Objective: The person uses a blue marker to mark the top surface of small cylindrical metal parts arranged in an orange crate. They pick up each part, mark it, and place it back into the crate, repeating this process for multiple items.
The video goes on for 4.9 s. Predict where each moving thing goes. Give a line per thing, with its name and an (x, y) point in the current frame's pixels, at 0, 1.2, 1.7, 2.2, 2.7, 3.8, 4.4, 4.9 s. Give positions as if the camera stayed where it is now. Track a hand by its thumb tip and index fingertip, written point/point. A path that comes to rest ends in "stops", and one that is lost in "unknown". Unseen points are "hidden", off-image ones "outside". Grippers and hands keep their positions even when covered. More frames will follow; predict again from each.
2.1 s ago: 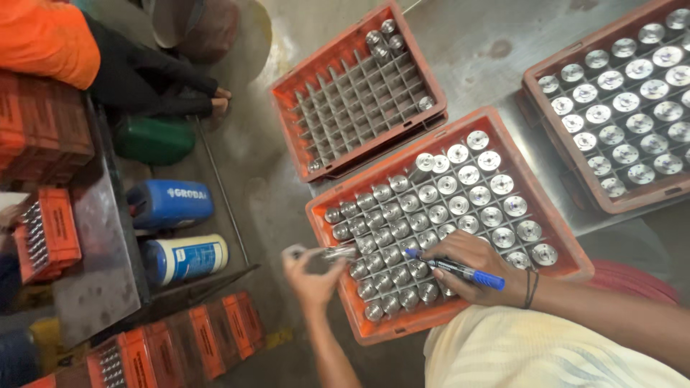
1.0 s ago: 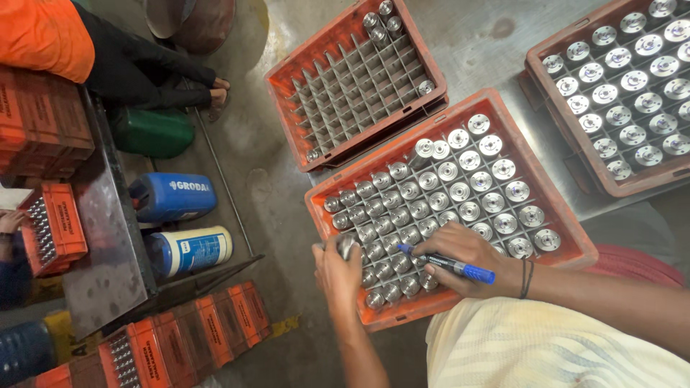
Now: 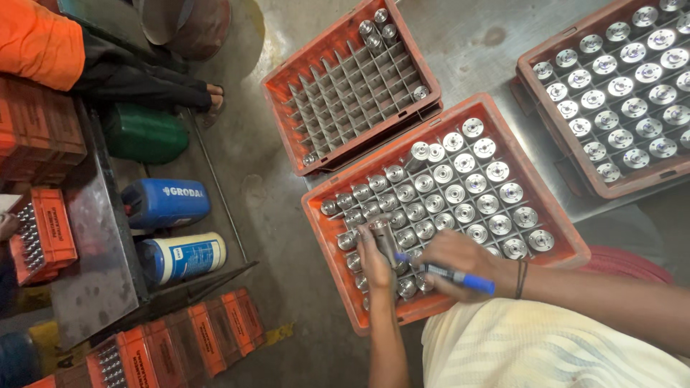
blue marker: (447, 274) (457, 262) (445, 260) (447, 254) (457, 246) (447, 248) (456, 239) (450, 263)
cylindrical metal part: hidden (338, 230) (385, 236) (350, 220) hidden hidden hidden hidden
cylindrical metal part: hidden hidden hidden hidden hidden hidden (313, 210) (383, 233)
left hand: (359, 227)/(384, 217) (333, 237)/(330, 215) (370, 225)/(369, 215) (359, 222)/(343, 210) (344, 205)/(327, 195) (347, 205)/(332, 200) (325, 210)/(304, 202) (364, 216)/(383, 208)
right hand: (427, 278)/(417, 267) (437, 267)/(427, 252) (425, 267)/(415, 255) (426, 258)/(418, 244) (435, 251)/(428, 236) (427, 253)/(419, 239) (433, 245)/(425, 230) (429, 269)/(418, 258)

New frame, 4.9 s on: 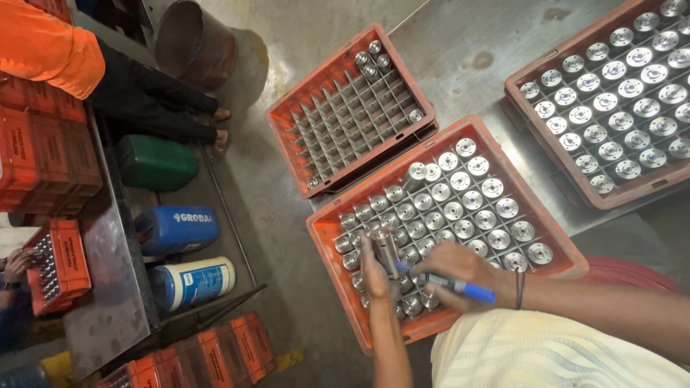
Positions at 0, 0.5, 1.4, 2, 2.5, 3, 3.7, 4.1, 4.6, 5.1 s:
blue marker: (448, 282) (454, 276) (541, 274) (653, 222) outside outside outside outside (677, 172) (688, 148)
cylindrical metal part: (385, 253) (345, 239) hidden hidden hidden hidden hidden hidden hidden hidden
cylindrical metal part: (416, 171) (416, 171) (416, 184) (400, 174) stops
cylindrical metal part: hidden hidden hidden (474, 226) (527, 177) (536, 179) (538, 182) hidden hidden hidden
cylindrical metal part: hidden hidden hidden hidden hidden hidden (549, 165) (530, 161) (538, 174) (535, 171)
left hand: (365, 238)/(384, 229) (353, 231)/(342, 226) (431, 190)/(420, 177) (486, 217)/(475, 212) (533, 174)/(516, 158) (516, 161)/(516, 152) (562, 176)/(531, 167) (504, 152)/(515, 141) (525, 155)/(504, 148) (538, 173)/(509, 167)
right hand: (429, 289)/(417, 278) (435, 282)/(426, 269) (518, 270)/(512, 253) (617, 217)/(602, 199) (684, 157)/(669, 138) (670, 177)/(656, 158) (660, 153)/(641, 138) (660, 180)/(646, 166) (641, 185)/(623, 172) (652, 155)/(634, 145)

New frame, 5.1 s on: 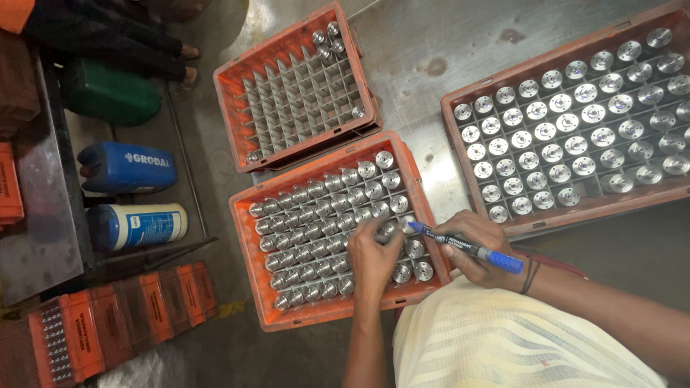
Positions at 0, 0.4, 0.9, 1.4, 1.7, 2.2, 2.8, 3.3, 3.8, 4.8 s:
blue marker: (467, 247) (463, 255) (443, 264) (454, 252) (458, 249) (444, 261) (448, 268) (452, 253) (430, 269) (444, 259)
cylindrical metal part: (387, 231) (409, 229) hidden hidden hidden hidden hidden hidden hidden hidden
cylindrical metal part: (379, 209) (357, 214) (381, 228) (373, 220) hidden hidden hidden hidden hidden hidden
cylindrical metal part: (399, 204) (399, 204) (399, 204) (399, 204) (399, 204) (382, 225) (374, 217) (393, 212) stops
cylindrical metal part: hidden hidden hidden hidden hidden hidden (368, 194) (364, 196) (373, 221) (369, 194)
left hand: (398, 228)/(383, 216) (366, 218)/(360, 201) (371, 210)/(379, 202) (385, 225)/(370, 208) (406, 222)/(385, 204) (363, 207)/(392, 203) (389, 211)/(383, 204) (370, 202)/(355, 194) (357, 203)/(379, 196) (389, 197)/(372, 184)
right hand: (446, 246)/(440, 234) (439, 256)/(433, 244) (423, 264)/(416, 250) (434, 251)/(428, 236) (438, 248)/(431, 235) (424, 269)/(416, 255) (429, 267)/(422, 254) (432, 251)/(427, 238) (410, 266)/(402, 251) (424, 258)/(417, 242)

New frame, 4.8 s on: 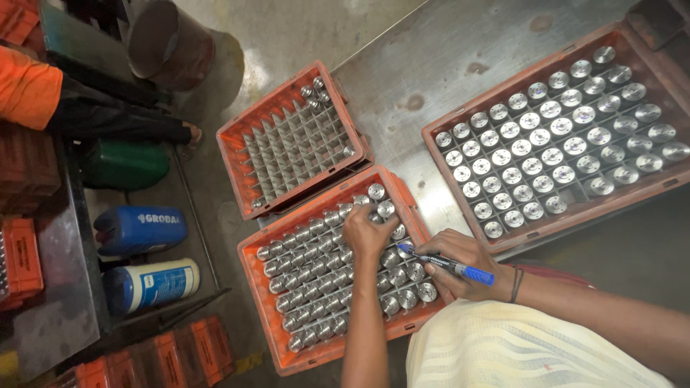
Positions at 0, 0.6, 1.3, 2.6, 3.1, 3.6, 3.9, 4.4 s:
cylindrical metal part: (386, 209) (393, 237) (386, 208) (386, 208) hidden hidden hidden hidden
cylindrical metal part: (376, 191) (376, 191) (376, 191) (376, 191) (376, 191) (393, 233) (390, 240) (367, 199)
left hand: (393, 218)/(376, 209) (371, 222)/(392, 213) (376, 220)/(360, 211) (371, 218)/(368, 212) (388, 196)/(370, 189) (370, 218)/(394, 216) (379, 217)/(386, 218) (372, 197)/(365, 192)

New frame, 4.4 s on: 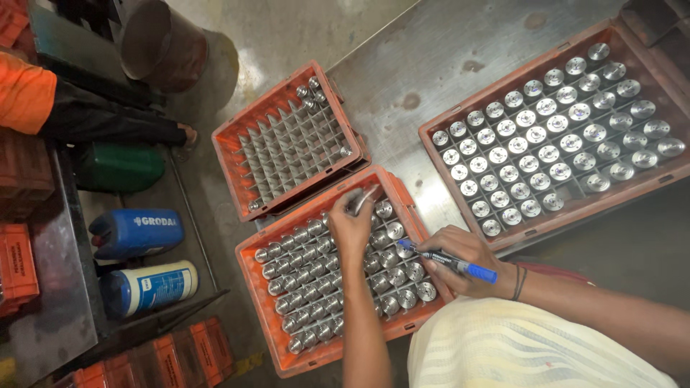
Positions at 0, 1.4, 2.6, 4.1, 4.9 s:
blue marker: (448, 261) (442, 315) (476, 291) (472, 306) (464, 330)
cylindrical metal part: (363, 200) (379, 196) stops
cylindrical metal part: hidden hidden (396, 282) (419, 273) (419, 273)
left hand: (369, 199)/(361, 194) (371, 258)/(380, 245) (413, 284)/(402, 265) (393, 300)/(389, 285) (400, 282)/(392, 264)
right hand: (429, 260)/(424, 249) (428, 306)/(419, 294) (452, 294)/(446, 282) (448, 306)/(441, 295) (444, 330)/(435, 318)

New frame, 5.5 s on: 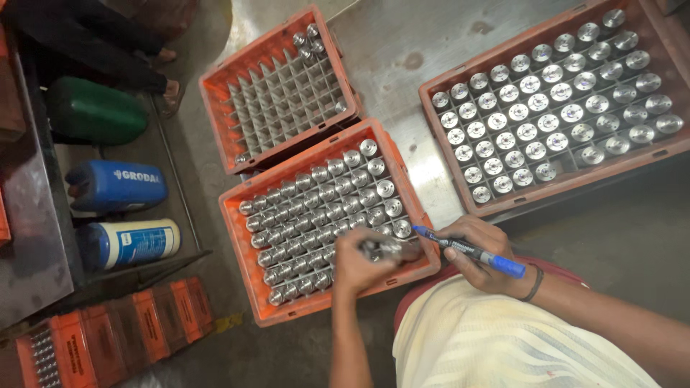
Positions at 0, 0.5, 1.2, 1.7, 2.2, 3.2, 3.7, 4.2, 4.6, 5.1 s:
blue marker: (470, 251) (456, 262) (481, 210) (374, 154) hidden hidden hidden outside (47, 324) (195, 372)
orange crate full of metal parts: (329, 222) (329, 222) (329, 222) (303, 212) (320, 210) (196, 220) (119, 277) (24, 360) (16, 365) (16, 365)
cylindrical metal part: (351, 157) (351, 157) (351, 157) (318, 134) hidden hidden hidden hidden hidden hidden
cylindrical metal part: (368, 148) (368, 148) (368, 148) (335, 121) hidden hidden hidden hidden hidden hidden
cylindrical metal part: (392, 250) (390, 237) (410, 232) (346, 237) hidden hidden hidden hidden hidden hidden
left hand: (402, 251)/(398, 238) (371, 219)/(383, 216) (368, 234)/(371, 224) (204, 262)/(185, 256) (204, 245)/(213, 238) (145, 234)/(158, 233) (74, 325)/(85, 324) outside outside (116, 350)/(125, 349)
right hand: (444, 253)/(438, 241) (435, 268)/(426, 254) (458, 211)/(450, 198) (360, 167)/(369, 146) (314, 268)/(328, 259) (157, 215)/(167, 202) (94, 256)/(101, 242) outside (47, 331)/(44, 325) (184, 359)/(192, 348)

